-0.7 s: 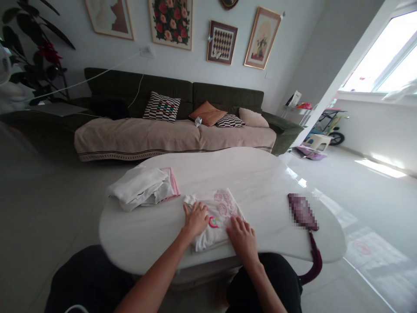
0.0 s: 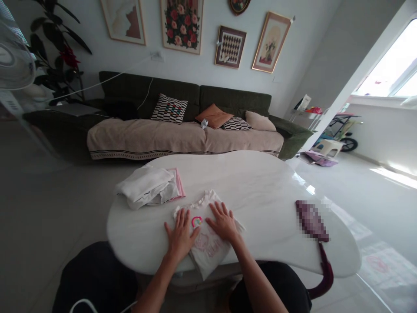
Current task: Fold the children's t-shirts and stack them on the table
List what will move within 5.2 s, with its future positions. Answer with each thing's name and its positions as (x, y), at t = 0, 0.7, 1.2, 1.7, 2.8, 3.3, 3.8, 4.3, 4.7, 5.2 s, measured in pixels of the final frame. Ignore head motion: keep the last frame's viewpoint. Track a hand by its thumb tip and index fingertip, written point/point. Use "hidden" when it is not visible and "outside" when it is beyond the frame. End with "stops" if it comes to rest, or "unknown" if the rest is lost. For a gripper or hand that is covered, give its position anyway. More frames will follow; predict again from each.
white t-shirt with pink rainbow print: (208, 232) (209, 225) (220, 218) (238, 196) (267, 188) stops
white number 7 jersey with navy trim: (145, 185) (145, 185) (145, 185) (145, 185) (145, 185) (139, 182) (181, 208) (180, 208) (224, 204) (227, 219)
white garment with blue patch: hidden hidden hidden hidden hidden hidden (157, 191) (157, 191) (157, 191) (167, 185)
left hand: (195, 228)/(190, 213) (195, 232)/(183, 213) (192, 228)/(191, 215) (188, 238)/(191, 222) (173, 215)/(174, 205) (147, 180)/(151, 183) (200, 256)/(205, 256) (196, 252)/(201, 255) (181, 233)/(181, 226) (160, 190)/(158, 190)
right hand: (207, 221)/(211, 205) (201, 229)/(209, 212) (201, 241)/(208, 222) (223, 211)/(226, 202) (221, 234)/(223, 222) (222, 237)/(224, 223) (220, 236)/(221, 223) (185, 224)/(181, 208) (237, 213)/(238, 205) (231, 250)/(226, 233)

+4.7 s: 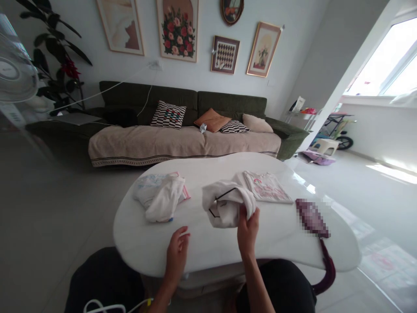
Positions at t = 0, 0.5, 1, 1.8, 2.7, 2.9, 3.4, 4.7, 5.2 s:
white number 7 jersey with navy trim: (227, 203) (230, 219) (232, 218) (221, 198) (218, 231) (221, 232) (211, 225) (232, 243) (229, 185)
white garment with blue patch: (165, 197) (171, 188) (158, 177) (154, 176) stops
left hand: (187, 234)/(187, 228) (165, 193)/(162, 193) (183, 196)/(179, 190) (192, 179)/(191, 172) (187, 275)/(190, 241) (184, 272)/(196, 249) (217, 260)/(225, 251) (155, 158)/(153, 157) (177, 200)/(178, 190)
right hand: (240, 212)/(241, 205) (236, 249)/(230, 232) (236, 248)/(230, 233) (277, 188)/(268, 177) (258, 268)/(256, 263) (264, 249)/(261, 246) (221, 263)/(220, 254) (319, 185)/(321, 184) (299, 213)/(298, 206)

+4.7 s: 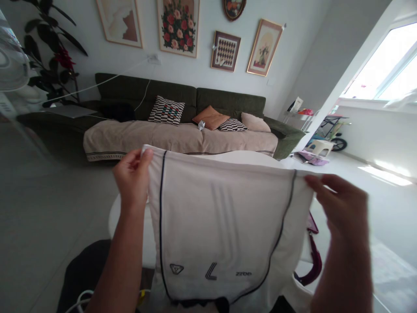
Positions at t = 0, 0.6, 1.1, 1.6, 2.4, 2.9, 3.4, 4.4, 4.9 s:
white number 7 jersey with navy trim: (223, 235) (224, 180) (217, 211) (216, 213) (216, 213) (216, 213) (217, 213) (219, 210) (224, 213)
left hand: (150, 152)/(149, 151) (172, 194)/(173, 185) (197, 225)/(199, 217) (205, 229)/(203, 213) (203, 236)/(202, 218) (173, 187)/(170, 184) (180, 170)/(181, 169) (179, 165)/(179, 166) (208, 174)/(207, 173)
right hand: (309, 182)/(311, 181) (289, 209)/(289, 202) (245, 230)/(239, 224) (227, 230)/(229, 217) (226, 229)/(227, 216) (176, 259)/(180, 235) (180, 266)/(183, 237) (192, 240)/(190, 247) (203, 239)/(203, 243)

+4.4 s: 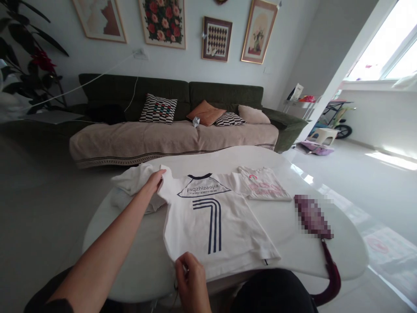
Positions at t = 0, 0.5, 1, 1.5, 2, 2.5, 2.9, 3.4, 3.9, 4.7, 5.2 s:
white number 7 jersey with navy trim: (211, 223) (219, 224) stops
left hand: (167, 169)/(168, 170) (202, 176)/(200, 175) (189, 191)/(190, 184) (191, 191)/(190, 183) (197, 190)/(193, 181) (200, 187)/(196, 179) (197, 238)/(195, 221) (197, 246)/(196, 226) (198, 246)/(197, 226) (201, 226)/(196, 209) (194, 220)/(193, 205)
right hand: (178, 265)/(176, 274) (193, 261)/(193, 265) (205, 269)/(197, 258) (170, 285)/(177, 247) (172, 310)/(177, 262) (165, 305)/(173, 258) (200, 279)/(199, 250) (208, 282)/(207, 251) (261, 268)/(251, 260) (264, 250)/(263, 242) (251, 194)/(253, 195)

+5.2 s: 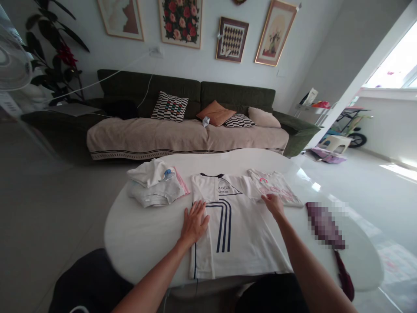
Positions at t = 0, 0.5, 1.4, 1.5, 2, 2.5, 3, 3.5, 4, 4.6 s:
white number 7 jersey with navy trim: (229, 224) (229, 226) (215, 227) (216, 227) (215, 226) (219, 228) (222, 229) (221, 226) (218, 223) (218, 223)
left hand: (207, 217)/(206, 203) (206, 216)/(207, 203) (205, 216)/(207, 205) (205, 216)/(207, 205) (205, 217)/(208, 205) (205, 217)/(208, 205) (206, 217)/(209, 204) (207, 217)/(209, 205) (207, 217)/(210, 206) (202, 228)/(207, 222)
right hand: (262, 196)/(264, 198) (257, 182)/(256, 184) (209, 202)/(210, 194) (228, 205)/(228, 200) (242, 240)/(243, 245) unknown

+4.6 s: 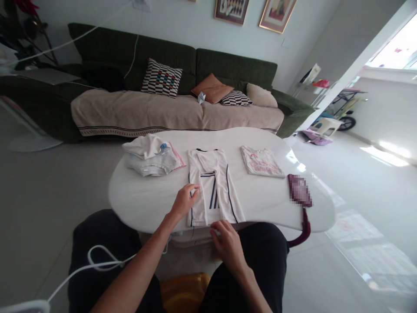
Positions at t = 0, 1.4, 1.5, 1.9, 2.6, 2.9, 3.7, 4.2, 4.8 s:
left hand: (197, 191)/(201, 187) (193, 215)/(194, 220) (193, 215)/(194, 220) (192, 215)/(194, 218) (194, 224)/(196, 219) (193, 220)/(195, 220) (195, 218)/(197, 217) (199, 228)/(204, 218) (189, 228)/(209, 219)
right hand: (214, 231)/(210, 229) (206, 227)/(204, 231) (204, 227)/(202, 229) (200, 220)/(199, 222) (208, 222)/(203, 216) (208, 222)/(203, 216) (204, 220)/(197, 214) (216, 224)/(208, 215) (242, 228)/(225, 212)

